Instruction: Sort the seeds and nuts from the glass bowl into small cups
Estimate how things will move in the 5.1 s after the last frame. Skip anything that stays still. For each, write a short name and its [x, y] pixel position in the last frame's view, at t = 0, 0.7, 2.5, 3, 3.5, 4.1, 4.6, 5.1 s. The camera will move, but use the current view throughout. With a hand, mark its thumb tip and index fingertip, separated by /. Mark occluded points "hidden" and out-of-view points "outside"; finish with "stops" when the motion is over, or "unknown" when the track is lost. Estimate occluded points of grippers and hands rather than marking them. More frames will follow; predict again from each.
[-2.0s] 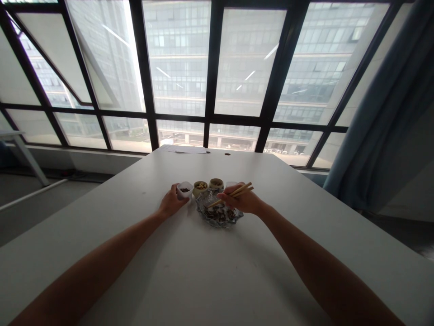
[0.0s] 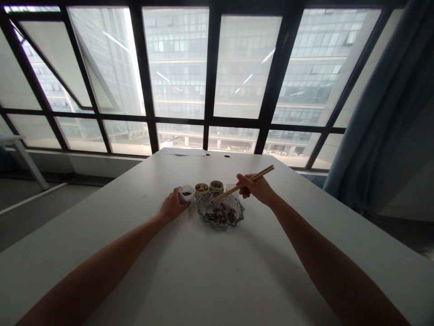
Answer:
pair of wooden chopsticks: [243, 185] [243, 185] [237, 191] [236, 190] [243, 187] [240, 189] [237, 193] [250, 180]
right hand: [236, 174]/[237, 186] [236, 176]/[235, 187] [224, 185]/[225, 195] [225, 183]/[225, 195] [231, 178]/[236, 194] [228, 185]/[236, 196] [225, 192]/[237, 201] [244, 170]/[244, 181]

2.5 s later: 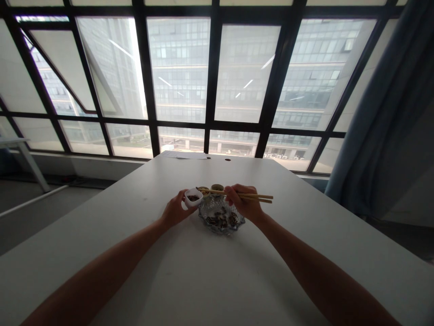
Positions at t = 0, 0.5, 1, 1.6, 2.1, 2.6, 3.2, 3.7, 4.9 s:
pair of wooden chopsticks: [237, 195] [237, 193] [243, 191] [240, 193] [237, 197] [251, 184] [242, 192] [244, 187] [239, 194]
small white plastic cup with dark seeds: hidden [193, 198] [184, 195] [185, 197] [186, 197] [185, 196] [188, 194] [188, 194] [184, 196]
right hand: [225, 189]/[226, 199] [226, 187]/[226, 199] [232, 182]/[237, 197] [229, 188]/[237, 200] [225, 195]/[238, 205] [244, 174]/[244, 184] [232, 186]/[227, 190] [235, 178]/[232, 190] [228, 190]/[234, 200]

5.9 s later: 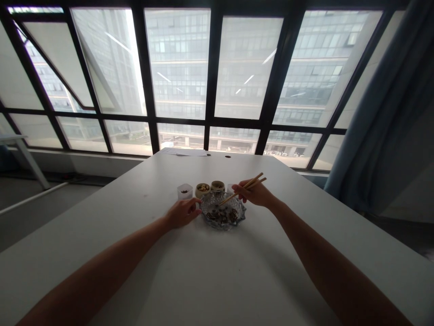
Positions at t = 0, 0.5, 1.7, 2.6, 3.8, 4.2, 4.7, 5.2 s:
pair of wooden chopsticks: [243, 189] [239, 192] [266, 177] [246, 190] [246, 189] [245, 191] [246, 191] [261, 176]
left hand: [199, 211]/[201, 205] [199, 211]/[201, 205] [200, 211]/[201, 205] [200, 211]/[201, 205] [189, 195]/[183, 183] [187, 198]/[180, 182] stops
right hand: [232, 186]/[237, 196] [227, 190]/[236, 200] [255, 170]/[255, 179] [235, 185]/[242, 197] [236, 185]/[242, 195] [234, 187]/[242, 197] [232, 188]/[242, 198] [250, 168]/[250, 179]

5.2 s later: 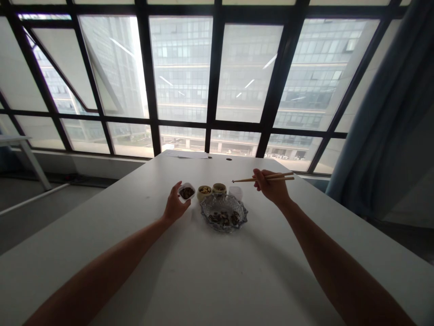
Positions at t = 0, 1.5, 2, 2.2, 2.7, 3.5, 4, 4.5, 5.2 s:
pair of wooden chopsticks: [264, 178] [251, 198] [245, 196] [240, 199] [244, 197] [250, 190] [244, 197] [246, 194] [251, 187]
small white plastic cup with dark seeds: [186, 192] [192, 195] [193, 196] [193, 196] [193, 196] [195, 199] stops
left hand: [189, 199]/[182, 182] [195, 201]/[189, 186] [195, 202]/[189, 188] [195, 202]/[189, 188] [195, 202]/[190, 188] [195, 205]/[193, 190] stops
right hand: [253, 170]/[253, 181] [238, 194]/[248, 205] [231, 191]/[240, 203] [228, 194]/[235, 203] [230, 191]/[239, 204] [237, 182]/[241, 197] [227, 200]/[239, 208] [233, 189]/[241, 200] [237, 181]/[246, 194]

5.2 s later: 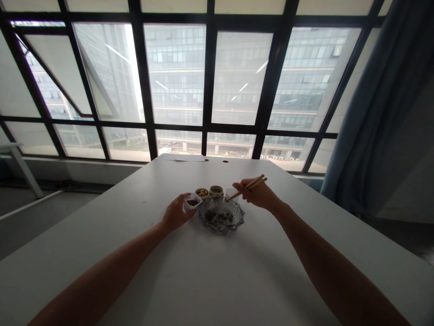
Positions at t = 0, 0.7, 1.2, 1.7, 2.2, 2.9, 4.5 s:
pair of wooden chopsticks: [246, 188] [243, 193] [243, 193] [242, 194] [245, 192] [244, 194] [264, 177]
scalloped glass bowl: [221, 216] [221, 216] [221, 216] [221, 216] [221, 216] [221, 216] [219, 229]
left hand: [193, 209]/[191, 195] [193, 209]/[191, 195] [193, 209]/[191, 195] [193, 209]/[191, 195] [193, 209]/[190, 194] [203, 216]/[203, 212] [203, 210]/[201, 218]
right hand: [232, 184]/[242, 195] [229, 189]/[239, 200] [228, 192]/[237, 202] [228, 193]/[239, 201] [233, 187]/[240, 197] [231, 193]/[240, 201] [258, 166]/[255, 178]

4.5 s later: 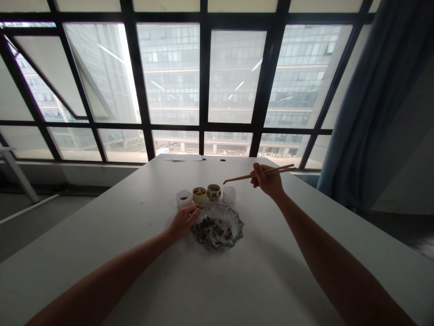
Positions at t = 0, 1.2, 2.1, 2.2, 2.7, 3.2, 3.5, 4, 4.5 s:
pair of wooden chopsticks: [260, 174] [234, 182] [247, 218] [244, 219] [247, 222] [249, 212] [235, 215] [217, 202] [234, 208]
left hand: [200, 209]/[199, 217] [186, 205]/[182, 188] [189, 206]/[183, 189] [189, 206]/[183, 190] [189, 206]/[184, 190] stops
right hand: [253, 164]/[251, 175] [229, 169]/[225, 182] [237, 211]/[237, 219] [235, 214]/[236, 223] [235, 215]/[238, 227] [249, 199]/[245, 210] [223, 216]/[226, 215] [208, 197]/[211, 206] [220, 204]/[229, 215]

